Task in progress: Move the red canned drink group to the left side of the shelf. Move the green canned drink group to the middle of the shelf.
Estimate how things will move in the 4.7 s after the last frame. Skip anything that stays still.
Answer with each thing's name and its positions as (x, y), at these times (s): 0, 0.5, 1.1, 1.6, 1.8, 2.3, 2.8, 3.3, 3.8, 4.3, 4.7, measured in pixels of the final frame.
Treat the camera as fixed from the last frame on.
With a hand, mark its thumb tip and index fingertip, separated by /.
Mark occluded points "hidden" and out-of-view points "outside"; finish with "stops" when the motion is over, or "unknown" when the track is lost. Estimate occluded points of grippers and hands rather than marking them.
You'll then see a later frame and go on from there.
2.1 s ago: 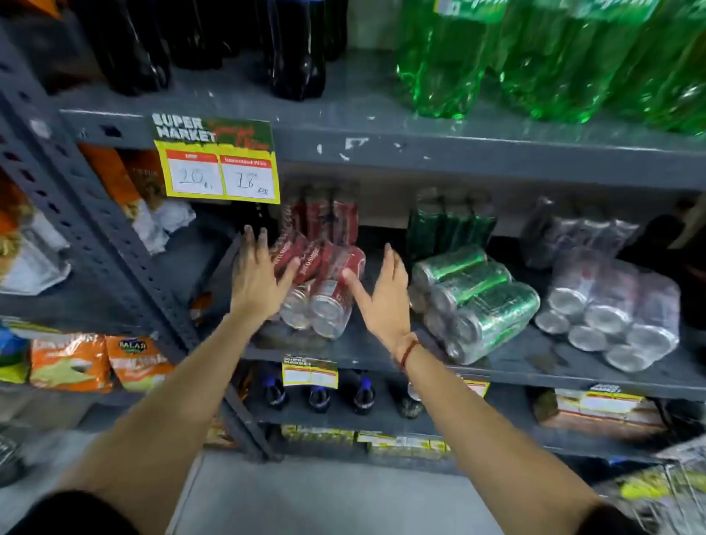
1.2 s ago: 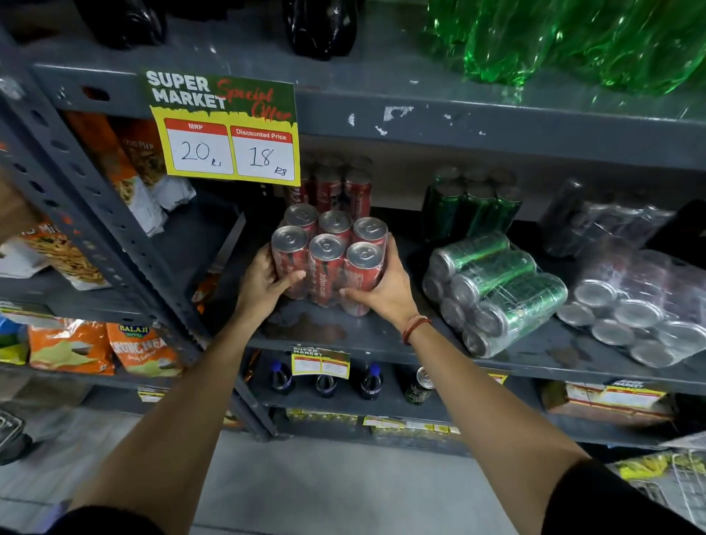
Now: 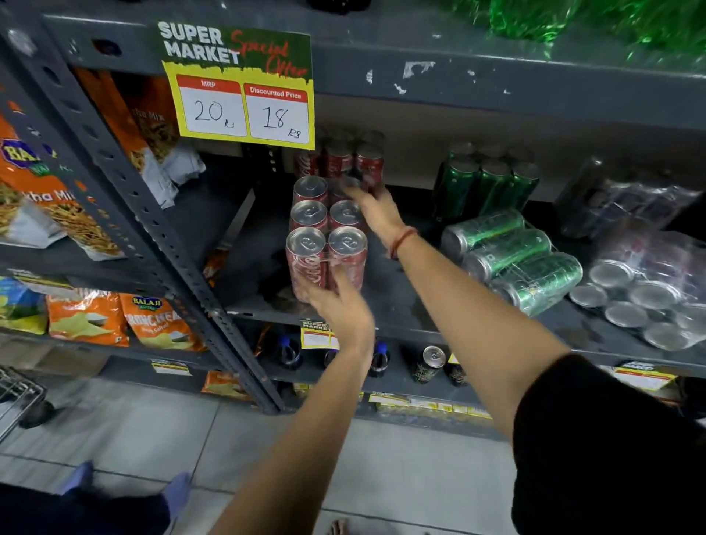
red Coca-Cola can six-pack: (328, 237) (325, 229) (321, 235) (286, 240) stops
green can six-pack: (511, 265) (511, 265) (511, 265) (512, 270) (509, 273) (523, 248) (511, 252) (508, 251) (513, 258) (505, 252) (516, 253)
left hand: (336, 263)/(296, 269) (306, 232)/(271, 246) (282, 207)/(285, 218) (492, 207)/(468, 183) (515, 218)/(474, 208) (505, 208)/(456, 213) (491, 248)/(445, 234) (548, 272)/(486, 268) (458, 234)/(443, 242) (482, 248)/(447, 237) (471, 233)/(446, 219)
right hand: (340, 185)/(349, 180) (360, 197)/(373, 189) (355, 232)/(378, 227) (532, 263)/(580, 284) (532, 261)/(546, 299) (529, 258)/(572, 254) (507, 284)/(569, 253) (558, 240)/(547, 241) (565, 255)/(550, 260) (556, 236)/(565, 230) (577, 244)/(589, 239)

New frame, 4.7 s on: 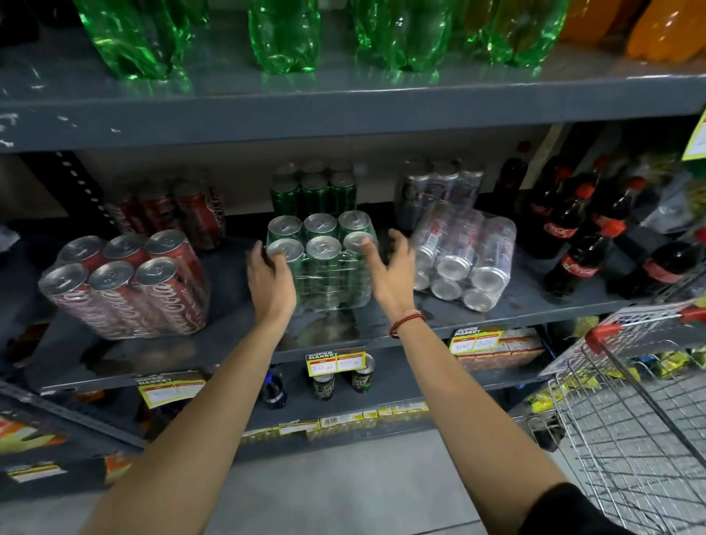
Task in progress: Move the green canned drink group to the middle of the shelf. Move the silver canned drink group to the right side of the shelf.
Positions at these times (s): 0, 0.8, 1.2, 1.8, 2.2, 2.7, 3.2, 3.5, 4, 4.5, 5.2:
silver Diet Coke can six-pack: (463, 256) (458, 254) (462, 245) (462, 242) (471, 245) (469, 247) (470, 240) (467, 243) (470, 257) (474, 269) (487, 267)
left hand: (275, 250)/(259, 240) (440, 234)/(428, 244) (429, 267)/(411, 241) (454, 267)/(430, 250) (447, 237)/(442, 229) (483, 278)/(444, 269) (475, 278)/(424, 236) (457, 299)/(419, 259) (455, 320)/(427, 276) (454, 324)/(427, 290) (423, 310)/(402, 292)
right hand: (365, 240)/(386, 232) (485, 250)/(486, 274) (477, 279)/(508, 247) (518, 198)/(499, 207) (514, 245)/(510, 247) (507, 192)/(508, 195) (520, 217)/(521, 224) (513, 249)/(513, 240) (496, 310)/(514, 266) (497, 320)/(522, 285) (480, 330)/(493, 314)

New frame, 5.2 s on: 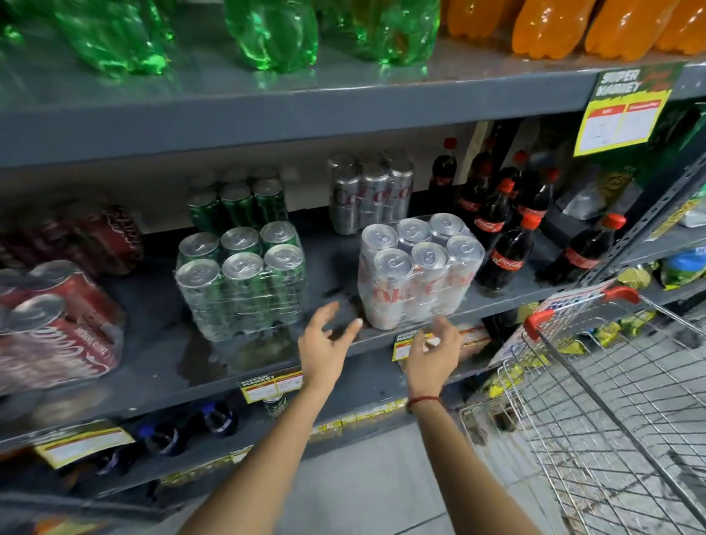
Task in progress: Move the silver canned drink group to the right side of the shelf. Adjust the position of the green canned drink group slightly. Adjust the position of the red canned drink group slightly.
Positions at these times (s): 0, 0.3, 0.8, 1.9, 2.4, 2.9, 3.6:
red Coca-Cola can six-pack: (55, 325) (55, 325) (55, 325) (55, 325) (55, 325) (6, 334) outside
green can six-pack: (240, 279) (240, 279) (251, 285) (259, 309) stops
left hand: (359, 321)/(337, 303) (232, 320)/(215, 323) (232, 343)/(209, 310) (232, 373)/(200, 334) (31, 403)/(22, 390) (29, 398)/outside (6, 434)/outside
right hand: (419, 334)/(430, 316) (327, 315)/(342, 293) (291, 335)/(311, 287) (297, 356)/(320, 314) (171, 385)/(188, 359) (76, 391)/(111, 332) (93, 408)/(121, 354)

